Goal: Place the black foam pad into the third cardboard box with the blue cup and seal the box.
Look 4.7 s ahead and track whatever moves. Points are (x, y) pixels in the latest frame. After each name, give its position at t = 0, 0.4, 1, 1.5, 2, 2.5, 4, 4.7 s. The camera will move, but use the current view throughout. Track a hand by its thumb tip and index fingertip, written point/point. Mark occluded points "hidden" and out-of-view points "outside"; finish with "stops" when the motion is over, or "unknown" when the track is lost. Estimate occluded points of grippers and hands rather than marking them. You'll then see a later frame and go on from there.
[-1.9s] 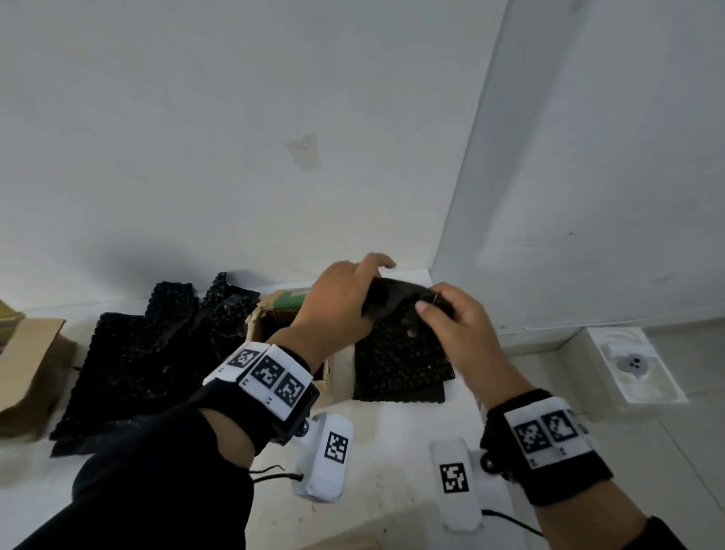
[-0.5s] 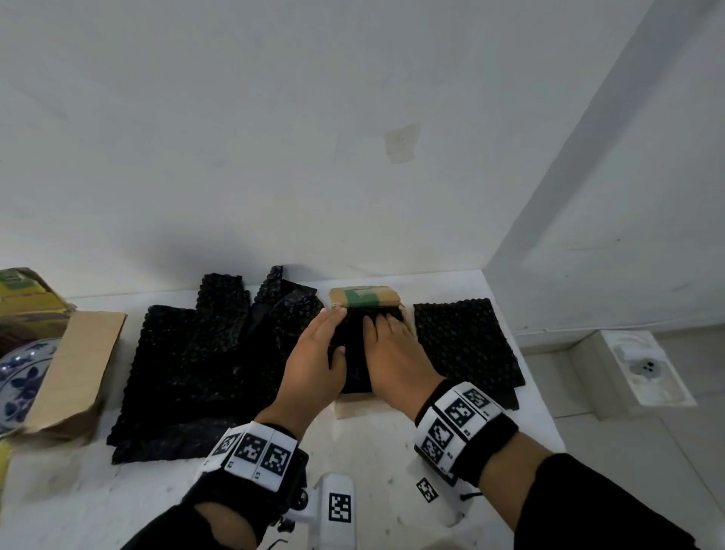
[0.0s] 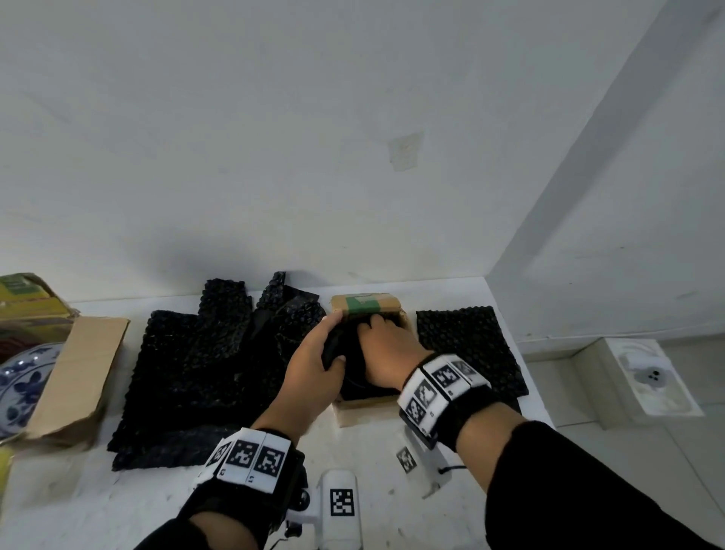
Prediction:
black foam pad: (352, 352) (355, 350) (350, 348) (353, 347) (355, 349) (357, 340) (363, 340) (368, 345)
left hand: (339, 356)/(341, 309) (338, 346)/(340, 310) (329, 329)/(340, 309) (324, 336)/(338, 315) (328, 337)/(340, 315) (328, 336)/(335, 314) (338, 337)/(342, 314) (342, 339)/(346, 314)
right hand: (359, 360)/(363, 331) (347, 369)/(335, 336) (354, 357)/(342, 326) (342, 369)/(347, 367) (349, 358)/(344, 345) (343, 379)/(333, 361) (339, 371)/(338, 334) (343, 366)/(349, 339)

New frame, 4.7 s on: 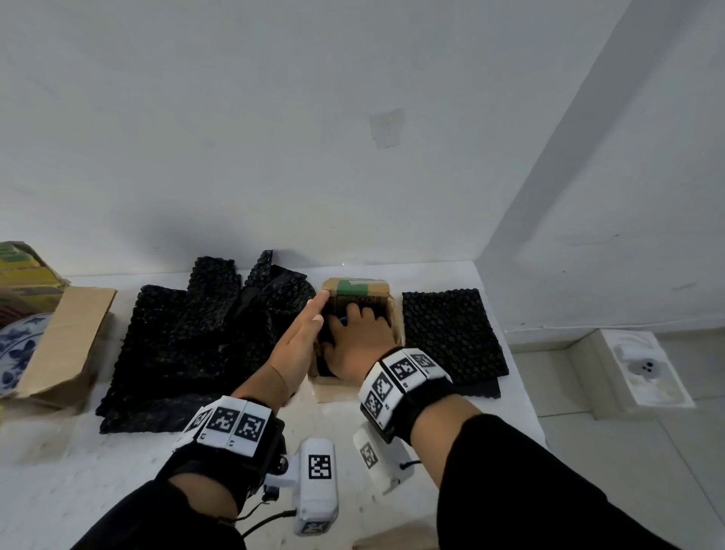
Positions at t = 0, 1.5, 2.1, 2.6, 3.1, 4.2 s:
square black foam pad: (453, 336) (475, 303) (357, 325) (359, 328) (358, 332) (351, 336)
left hand: (323, 314)/(329, 291) (441, 310)/(448, 273) (317, 326)/(316, 300) (303, 316)/(312, 296) (307, 315)/(313, 294) (313, 320)/(319, 294)
right hand: (325, 341)/(332, 317) (494, 310)/(495, 318) (392, 314)/(404, 305) (324, 355)/(323, 301) (322, 365)/(323, 316) (356, 351)/(323, 321)

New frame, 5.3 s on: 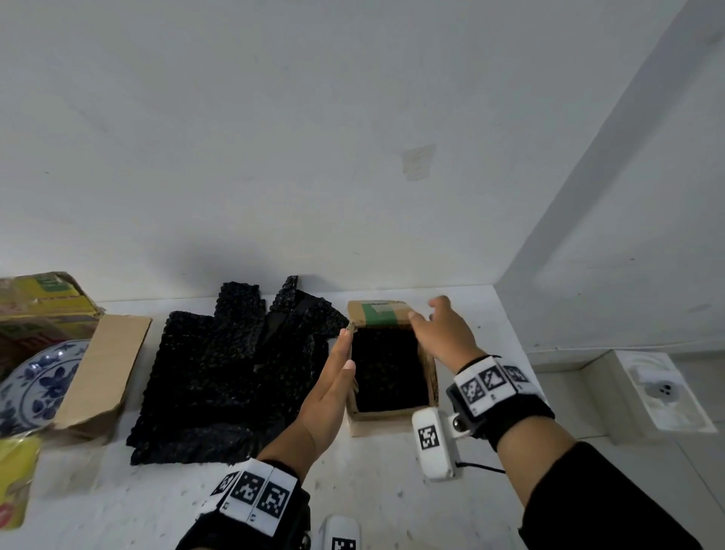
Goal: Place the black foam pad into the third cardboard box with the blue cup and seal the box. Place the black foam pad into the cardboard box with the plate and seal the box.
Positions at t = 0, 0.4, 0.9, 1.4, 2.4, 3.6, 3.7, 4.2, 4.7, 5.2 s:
small brown cardboard box with green tape: (390, 369) (393, 370) (400, 383) (391, 380) (387, 373) (424, 374) stops
crumpled black foam piece: hidden hidden hidden hidden hidden (314, 355) (312, 357) (246, 351) (73, 378) outside
left hand: (353, 356)/(351, 326) (353, 370)/(353, 338) (368, 366)/(365, 342) (390, 418)/(365, 363) (385, 419)/(360, 364) (284, 391)/(278, 361) (293, 400)/(280, 361) (206, 355)/(216, 352) (6, 360)/(25, 358) outside
right hand: (411, 312)/(425, 304) (418, 332)/(419, 312) (438, 367)/(420, 352) (393, 449)/(399, 380) (408, 444)/(390, 370) (307, 382)/(304, 362) (309, 381)/(307, 370) (247, 363)/(265, 340) (145, 382)/(122, 352) outside

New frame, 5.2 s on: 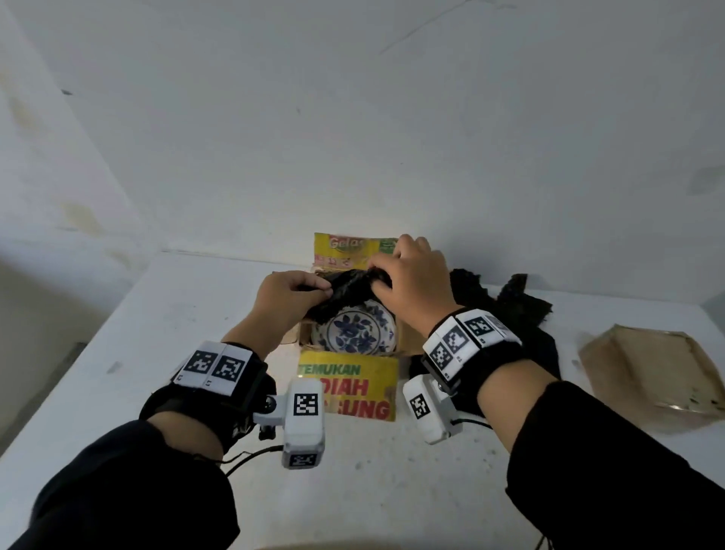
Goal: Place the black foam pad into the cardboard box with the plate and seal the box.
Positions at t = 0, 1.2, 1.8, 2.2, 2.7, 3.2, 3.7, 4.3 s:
crumpled black foam piece: (349, 289) (329, 298) stops
left hand: (329, 291)/(328, 290) (318, 331)/(311, 291) stops
right hand: (377, 278)/(369, 267) (315, 331)/(319, 300) (328, 342)/(316, 305) (332, 339)/(316, 302) (345, 332)/(326, 296) (340, 343)/(327, 302) (347, 340)/(343, 304) (338, 335)/(330, 308)

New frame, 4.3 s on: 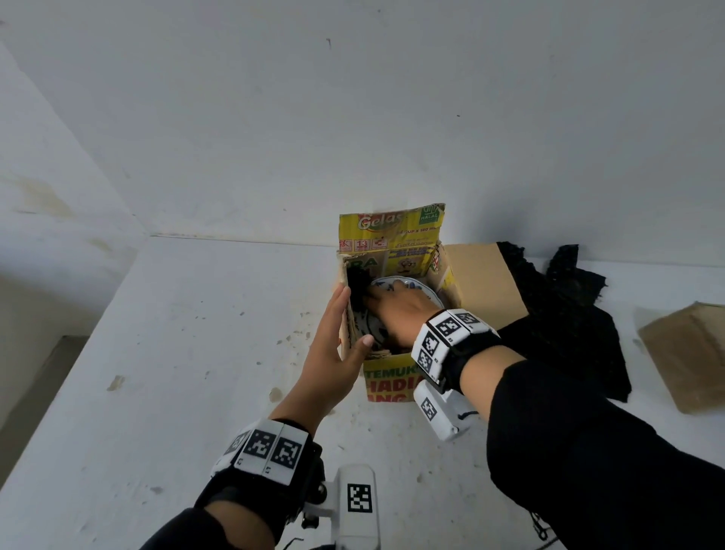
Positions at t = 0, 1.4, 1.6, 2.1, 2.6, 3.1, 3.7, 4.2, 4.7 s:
narrow black foam strip: hidden (542, 264) (542, 264) (548, 281) (628, 238) (543, 220) (423, 268) (425, 264) (426, 272)
left hand: (371, 332)/(348, 287) (602, 328)/(604, 279) (587, 338)/(582, 303) (551, 330)/(538, 307) (591, 288)/(626, 286) (538, 234)/(552, 217) (375, 298)/(376, 260) (349, 317)/(353, 268) (349, 318)/(356, 269)
right hand: (377, 328)/(363, 296) (592, 317)/(563, 285) (567, 341)/(551, 306) (557, 335)/(540, 313) (594, 305)/(610, 288) (569, 221)/(563, 200) (439, 269)/(417, 258) (414, 291)/(421, 271) (415, 295)/(414, 279)

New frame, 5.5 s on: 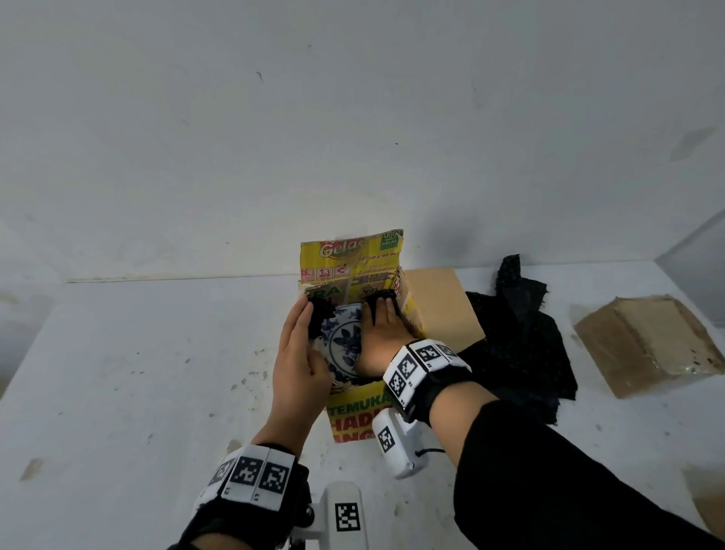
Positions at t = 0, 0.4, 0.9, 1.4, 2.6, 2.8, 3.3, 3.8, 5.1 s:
yellow printed cardboard box: (357, 336) (359, 338) (358, 335) (365, 342) (376, 343) (376, 343) (376, 343) (365, 341) (364, 345)
narrow black foam strip: (381, 299) (379, 301) (379, 300) (377, 297) (393, 311) stops
small black foam piece: hidden hidden hidden hidden (575, 321) (609, 287) (476, 278) (344, 349) (339, 382)
left hand: (309, 351)/(310, 302) (310, 349)/(310, 301) (309, 352)/(310, 302) (327, 338)/(322, 298) (547, 337)/(552, 315) (568, 298)/(584, 287) (441, 282)/(465, 266) (324, 312)/(332, 294) (307, 327)/(310, 307)
right hand: (353, 359)/(366, 301) (350, 374)/(360, 301) (354, 370)/(364, 286) (378, 348)/(371, 308) (585, 324)/(593, 316) (629, 289)/(636, 276) (488, 299)/(486, 270) (368, 332)/(354, 339) (310, 366)/(299, 359)

